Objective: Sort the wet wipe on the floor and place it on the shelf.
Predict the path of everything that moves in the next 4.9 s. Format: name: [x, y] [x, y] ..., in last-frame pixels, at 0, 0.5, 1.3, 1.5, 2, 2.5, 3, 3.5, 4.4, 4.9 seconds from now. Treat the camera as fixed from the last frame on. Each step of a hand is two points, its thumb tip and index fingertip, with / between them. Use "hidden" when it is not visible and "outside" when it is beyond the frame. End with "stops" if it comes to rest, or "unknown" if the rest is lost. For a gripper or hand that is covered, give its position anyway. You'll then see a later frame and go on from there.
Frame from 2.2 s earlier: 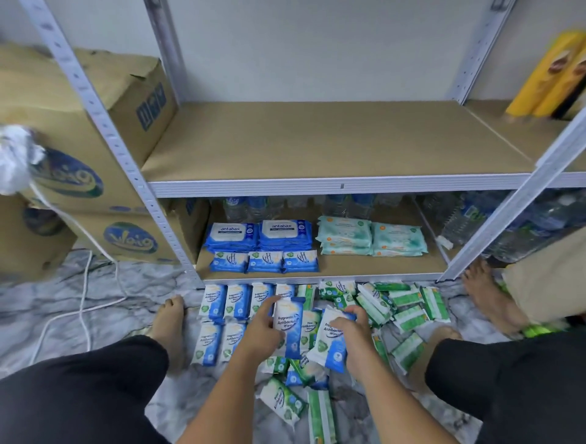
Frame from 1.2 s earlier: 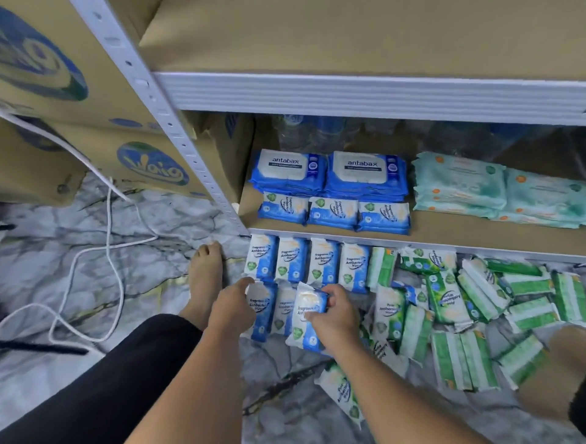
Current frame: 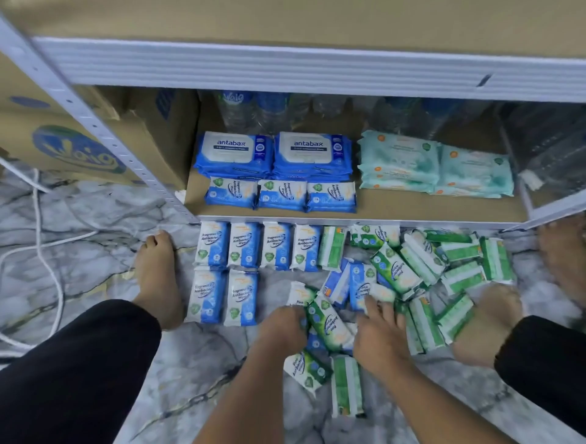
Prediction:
blue and white wipe pack: [315, 341] [315, 341] [329, 348] [320, 342] [310, 331] [296, 332] [297, 313] [341, 300] [278, 296] [276, 295]
blue and white wipe pack: [363, 284] [366, 288] [387, 308] [395, 319] [373, 341] [362, 347] [353, 325] [369, 306] [301, 297] [308, 299]
left hand: [296, 328]/[303, 317] [326, 341]/[319, 308] [335, 375]/[322, 331] [321, 360]/[308, 335] [320, 343]/[309, 286] [304, 346]/[294, 299] [299, 322]/[290, 288] [344, 309]/[338, 278] [266, 298]/[266, 267] [273, 293]/[265, 268]
right hand: [361, 336]/[357, 315] [365, 304]/[379, 289] [385, 327]/[393, 314] [391, 327]/[404, 306] [379, 319]/[385, 310] [353, 327]/[357, 313] [351, 321]/[359, 298] [375, 301]/[382, 279] [309, 290]/[312, 273] [316, 290]/[322, 271]

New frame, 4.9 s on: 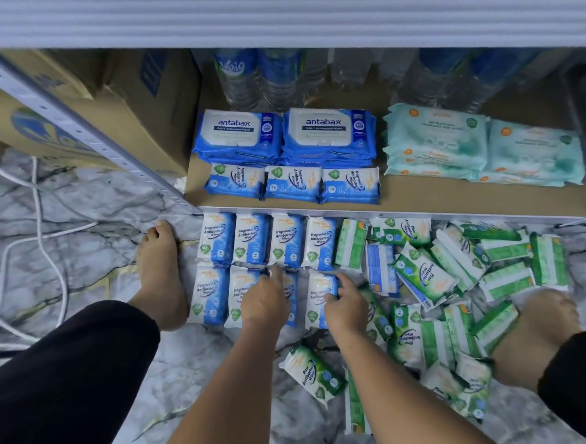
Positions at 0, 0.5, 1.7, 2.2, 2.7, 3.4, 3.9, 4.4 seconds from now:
blue and white wipe pack: [382, 269] [382, 269] [383, 260] [394, 267] [377, 296] [354, 314] [328, 333] [330, 327]
blue and white wipe pack: [414, 289] [414, 289] [414, 289] [419, 284] [431, 293] [435, 342] [442, 416] [458, 397]
left hand: [282, 295]/[273, 266] [281, 294]/[275, 268] [403, 282]/[373, 253] [404, 287]/[372, 254] [378, 315]/[377, 282] unknown
right hand: [331, 292]/[337, 270] [333, 291]/[338, 271] [451, 313]/[452, 325] [426, 319]/[442, 300] [430, 309]/[440, 318] unknown

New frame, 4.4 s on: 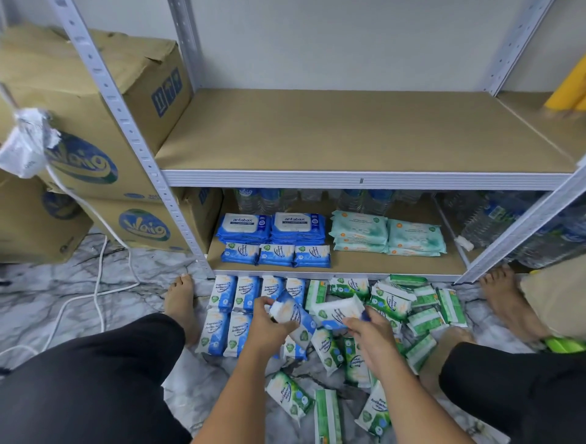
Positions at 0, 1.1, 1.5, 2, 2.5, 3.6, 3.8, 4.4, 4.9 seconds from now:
blue and white wipe pack: [293, 318] [266, 341] [268, 342] [260, 339] stops
blue and white wipe pack: [340, 313] [294, 331] stops
green and white wipe pack: [349, 287] [349, 287] [349, 287] [349, 287] [354, 285] [352, 284] [355, 272] [363, 256] [362, 254]
green and white wipe pack: [389, 303] [389, 303] [389, 303] [389, 303] [386, 302] [393, 298] [398, 283] [395, 262] [396, 262]
left hand: [297, 320]/[276, 303] [253, 326]/[261, 311] [259, 323]/[258, 308] [303, 310]/[304, 299] [351, 296]/[349, 274] [351, 292]/[348, 275] [355, 278]/[347, 263] [356, 258]/[349, 246] [356, 259]/[348, 252]
right hand: [343, 324]/[348, 313] [300, 327]/[300, 317] [299, 325]/[302, 315] [373, 321]/[375, 309] [394, 314]/[398, 295] [392, 302]/[405, 293] [403, 287]/[419, 278] [403, 265]/[411, 259] [408, 269]/[420, 266]

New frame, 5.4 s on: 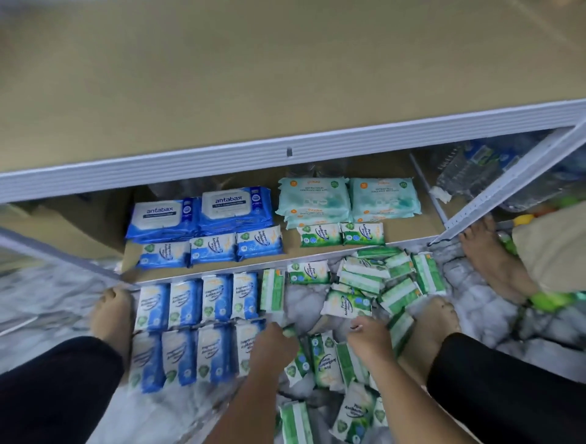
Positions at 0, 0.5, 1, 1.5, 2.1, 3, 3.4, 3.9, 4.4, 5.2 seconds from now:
green and white wipe pack: [296, 363] [288, 341] [297, 335] [310, 326] [343, 322] [367, 231] [373, 229] [370, 224] [360, 229] [359, 226]
green and white wipe pack: [347, 305] [344, 304] [343, 302] [351, 306] [398, 297] [417, 237] [405, 233] [398, 223] stops
left hand: [293, 335]/[283, 333] [298, 345]/[286, 359] [306, 346]/[281, 330] [317, 346]/[302, 318] [345, 336]/[331, 312] [361, 230]/[359, 222] [364, 235]/[361, 220] [363, 238]/[364, 220] [345, 246]/[342, 229] [320, 273]/[315, 263]
right hand: [355, 334]/[349, 327] [349, 335]/[356, 306] [349, 321]/[355, 292] [355, 332]/[368, 308] [396, 314]/[406, 304] [414, 240]/[438, 238] [402, 236]/[420, 232] [394, 223]/[410, 226] [390, 227]/[417, 219] [392, 255]/[407, 246]

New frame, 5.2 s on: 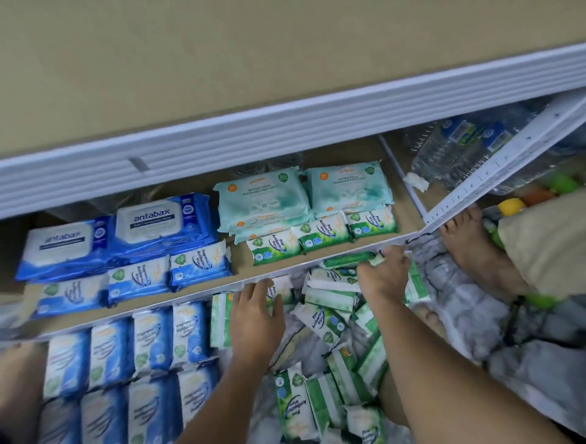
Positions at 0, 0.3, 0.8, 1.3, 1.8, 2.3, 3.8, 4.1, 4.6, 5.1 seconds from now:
green and white wipe pack: [296, 404] [296, 404] [299, 407] [295, 419] [281, 394] [264, 375] [257, 245] [254, 249] [269, 244] [269, 244]
green and white wipe pack: [365, 425] [365, 425] [365, 425] [361, 418] [354, 414] [344, 371] [379, 224] [372, 219] stops
green and white wipe pack: [320, 321] [320, 321] [320, 321] [320, 321] [320, 321] [320, 321] [320, 321] [320, 321] [320, 321] [306, 323]
green and white wipe pack: [222, 320] [222, 320] [222, 320] [222, 320] [222, 320] [222, 320] [222, 320] [222, 320] [222, 320] [233, 323]
left hand: [277, 298]/[270, 286] [264, 383]/[258, 382] [272, 439]/[301, 388] [270, 438]/[284, 393] outside/[264, 405] [265, 429]/[242, 384] [317, 253]/[310, 226] [315, 250]/[307, 227] [261, 315]/[258, 295] [278, 324]/[266, 290]
right hand: [364, 265]/[381, 252] [350, 354]/[349, 340] outside outside/[372, 431] [355, 440]/[384, 378] [341, 391]/[379, 365] [384, 222]/[406, 226] [373, 216]/[394, 221] [327, 282]/[334, 267] [306, 332]/[307, 293]

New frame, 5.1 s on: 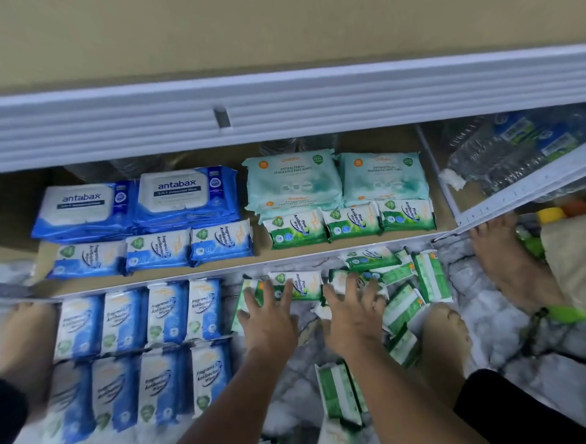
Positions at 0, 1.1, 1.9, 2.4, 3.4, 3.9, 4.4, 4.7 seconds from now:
green and white wipe pack: [297, 286] [321, 351] [272, 291] [276, 286] [275, 300] stops
green and white wipe pack: [323, 312] [363, 356] [310, 289] stops
green and white wipe pack: [249, 304] [257, 366] [270, 384] [270, 384] [270, 368] [280, 360] [282, 341] [271, 302]
green and white wipe pack: [353, 282] [361, 321] [372, 324] [372, 324] [351, 323] [347, 317] [338, 306] [326, 288]
green and white wipe pack: hidden [364, 384] [353, 372] stops
left hand: [297, 310]/[287, 274] [306, 362]/[304, 318] [278, 302]/[270, 295] [281, 301]/[265, 281] [286, 369]/[256, 357] [292, 378]/[268, 349] [284, 327]/[283, 314] [268, 296]/[266, 287]
right hand: [325, 321]/[328, 282] [381, 374]/[379, 334] [312, 298]/[320, 284] [317, 290]/[323, 278] [357, 345]/[358, 324] [351, 337]/[359, 301] [330, 311]/[349, 291] [330, 301]/[340, 269]

